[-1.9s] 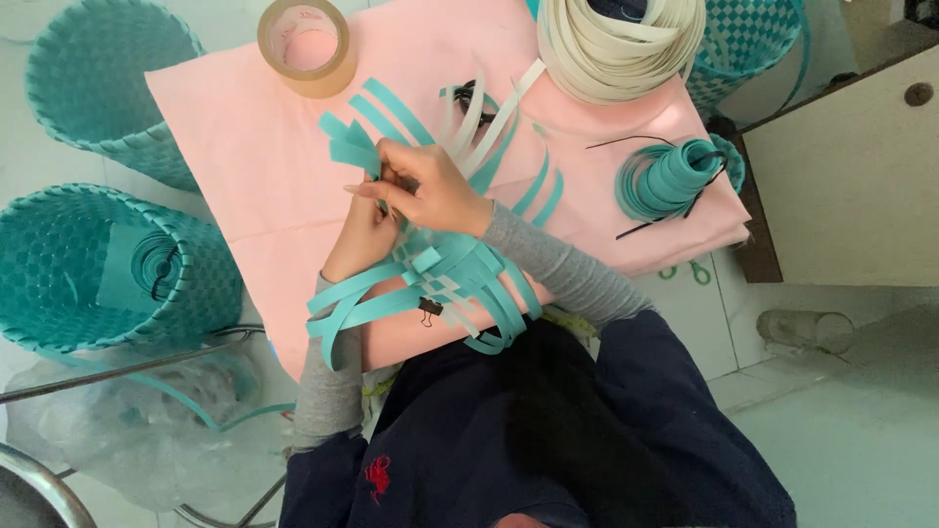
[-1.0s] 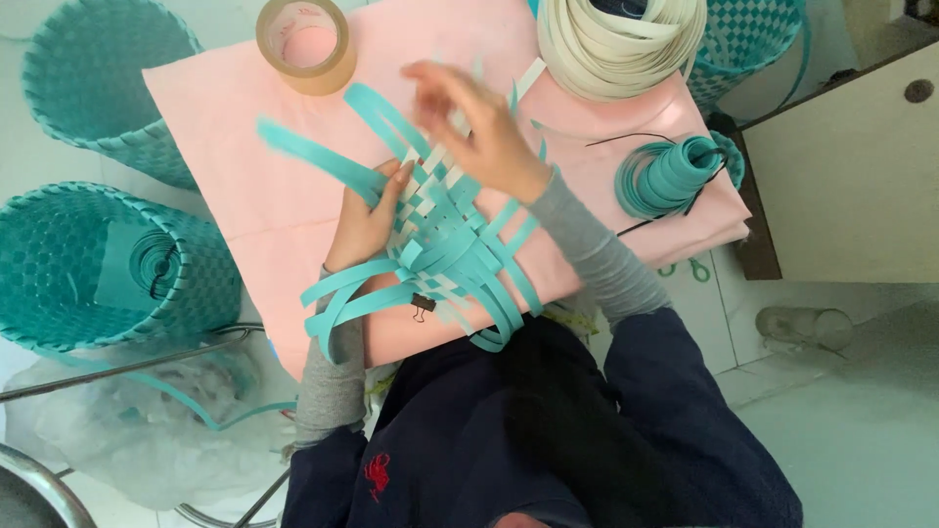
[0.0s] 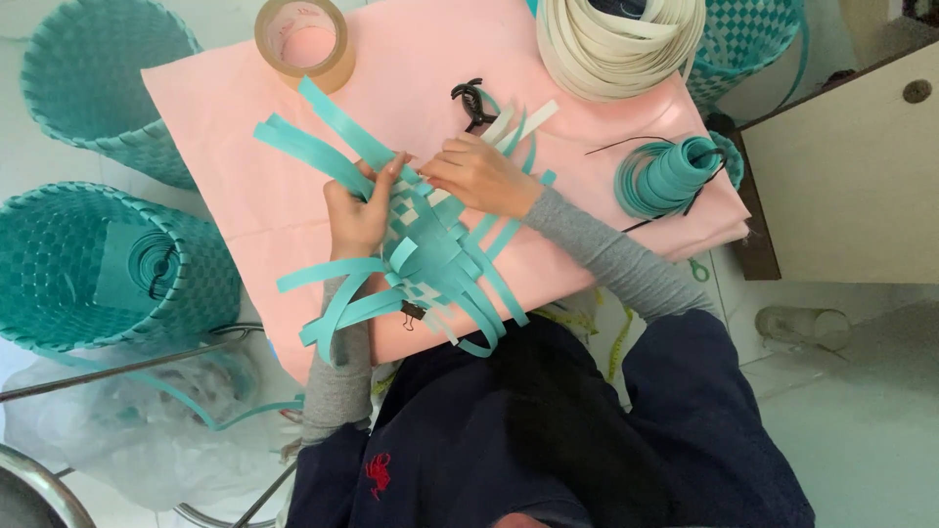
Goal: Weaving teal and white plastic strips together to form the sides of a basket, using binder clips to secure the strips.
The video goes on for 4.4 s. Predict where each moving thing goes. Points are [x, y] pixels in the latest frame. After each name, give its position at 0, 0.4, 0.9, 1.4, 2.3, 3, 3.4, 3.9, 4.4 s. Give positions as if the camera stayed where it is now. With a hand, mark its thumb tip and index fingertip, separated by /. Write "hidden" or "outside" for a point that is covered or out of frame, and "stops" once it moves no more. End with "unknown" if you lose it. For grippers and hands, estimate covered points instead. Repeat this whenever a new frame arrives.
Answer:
partly woven teal and white basket: [433, 246] [432, 246] [428, 250] [435, 243] [439, 232] [429, 221] stops
left hand: [397, 161]/[405, 156] [377, 166]/[388, 167] [375, 162]/[388, 163] [387, 179]/[399, 176] [388, 185]/[381, 213] [386, 173]/[365, 206] [362, 174]/[358, 205] [351, 178]/[351, 208] [351, 179]/[353, 208]
right hand: [425, 177]/[427, 174] [420, 191]/[427, 176] [492, 311]/[502, 279] [489, 279]/[485, 220] [449, 191]/[425, 156] [423, 190]/[420, 160] [414, 196]/[421, 173] [412, 190]/[426, 180] [413, 188]/[410, 180]

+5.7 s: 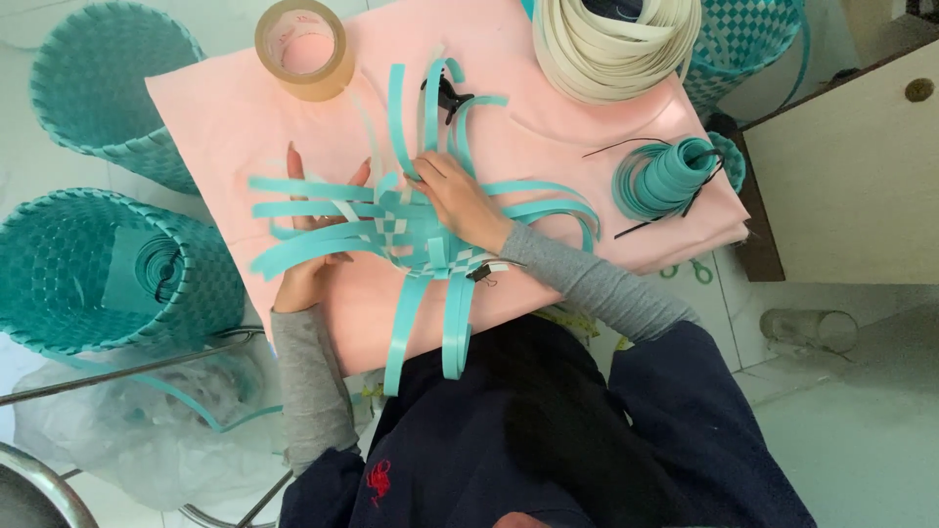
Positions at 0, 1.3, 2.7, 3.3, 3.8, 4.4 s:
left hand: [356, 238]/[302, 158] [400, 170]/[398, 140] [412, 183]/[397, 170] [398, 186]/[394, 165] [422, 183]/[401, 191] [409, 172]/[397, 178]
right hand: [416, 182]/[408, 169] [420, 184]/[406, 170] [424, 168]/[443, 119] [426, 165]/[427, 156] [433, 175]/[430, 169] [435, 180]/[425, 165]

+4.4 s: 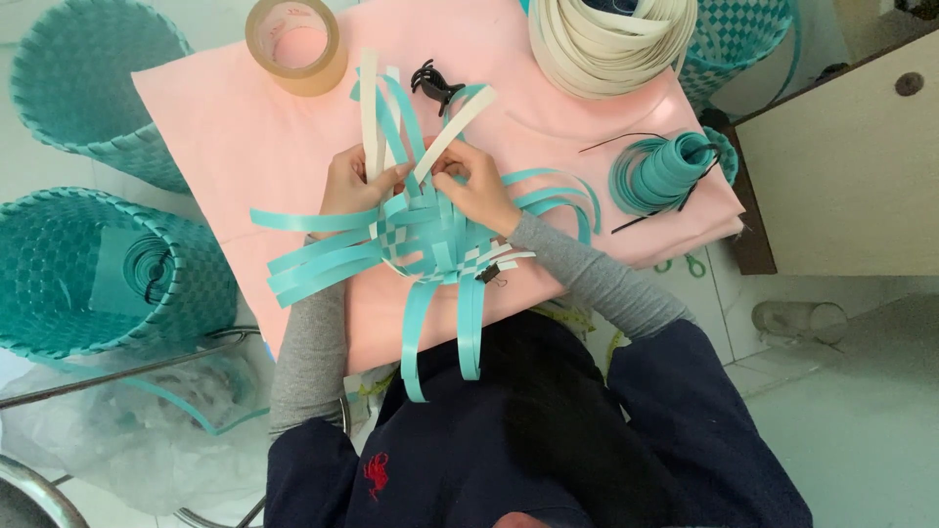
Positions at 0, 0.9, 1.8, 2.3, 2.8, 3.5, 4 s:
right hand: [434, 175]/[425, 160] [466, 172]/[459, 161] [430, 189]/[421, 194] [435, 180]/[417, 177] [433, 159]/[425, 143] [429, 165]/[453, 174] [432, 167]/[452, 175]

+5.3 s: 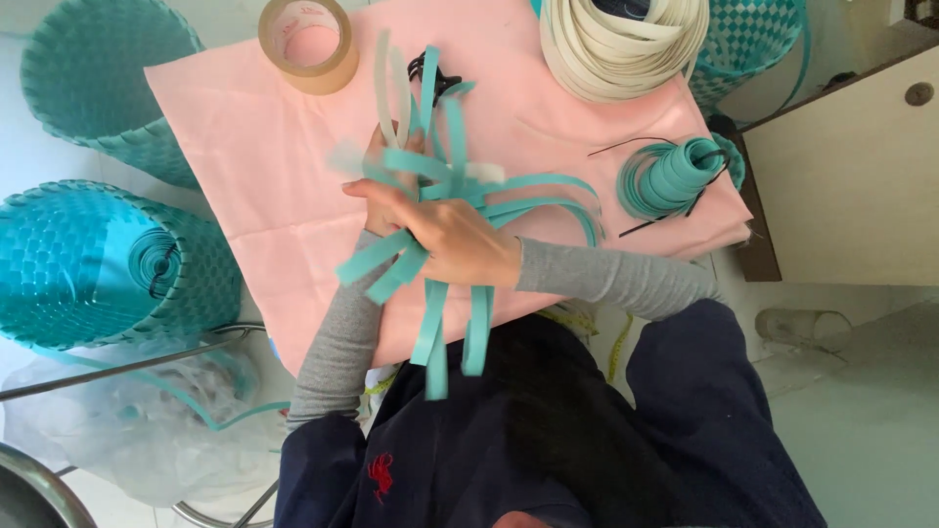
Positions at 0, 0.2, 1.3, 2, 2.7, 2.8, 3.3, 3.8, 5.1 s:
left hand: [421, 141]/[427, 124] [423, 130]/[421, 123] [411, 137]/[400, 142] [415, 137]/[398, 139] [421, 143]/[407, 132] [421, 143]/[411, 135] [438, 167]/[415, 139] [432, 165]/[403, 149] [439, 154]/[415, 155]
right hand: [389, 229]/[349, 187] [409, 207]/[357, 161] [424, 164]/[433, 148] [426, 156]/[436, 114] [433, 154]/[451, 158] [437, 150]/[460, 159] [447, 145]/[475, 166] [444, 147]/[466, 168] [448, 144]/[446, 155]

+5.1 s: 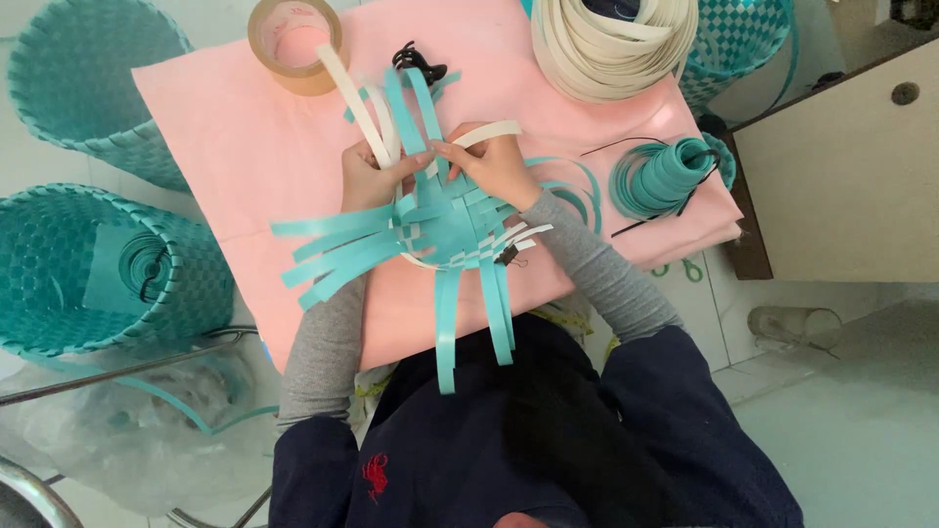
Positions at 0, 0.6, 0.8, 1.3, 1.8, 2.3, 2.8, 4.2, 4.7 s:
left hand: [432, 157]/[408, 157] [431, 153]/[406, 149] [425, 153]/[408, 157] [445, 159]/[417, 149] [439, 157]/[418, 157] [434, 161]/[407, 155] [427, 170]/[415, 150] [442, 156]/[420, 129] [427, 153]/[404, 135]
right hand: [441, 147]/[439, 157] [439, 143]/[444, 138] [439, 143]/[444, 138] [447, 148]/[453, 146] [452, 168]/[444, 161] [463, 143]/[446, 118] [477, 157]/[476, 140] [451, 158]/[457, 161] [475, 163]/[480, 166]

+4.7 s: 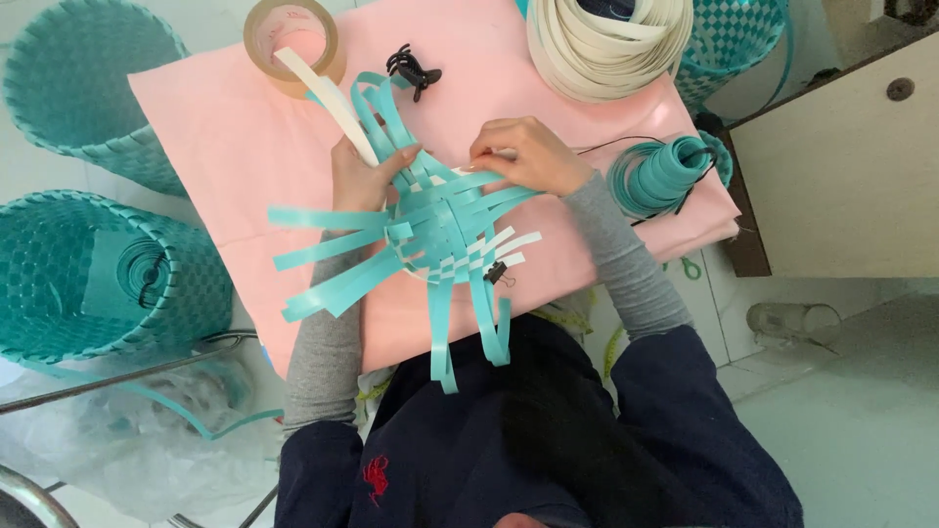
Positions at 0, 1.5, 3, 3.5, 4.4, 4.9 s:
partly woven teal and white basket: [442, 224] [445, 232] [445, 235] [448, 238] [460, 236] [461, 242]
left hand: [423, 154]/[399, 137] [421, 150]/[402, 138] [421, 151]/[405, 150] [426, 151]/[409, 155] [417, 157]/[412, 173] [431, 171]/[418, 196]
right hand: [470, 165]/[476, 167] [484, 228]/[492, 268] [495, 249]/[483, 241] [488, 255]/[495, 262] [509, 238]/[485, 245] [509, 257]/[499, 261]

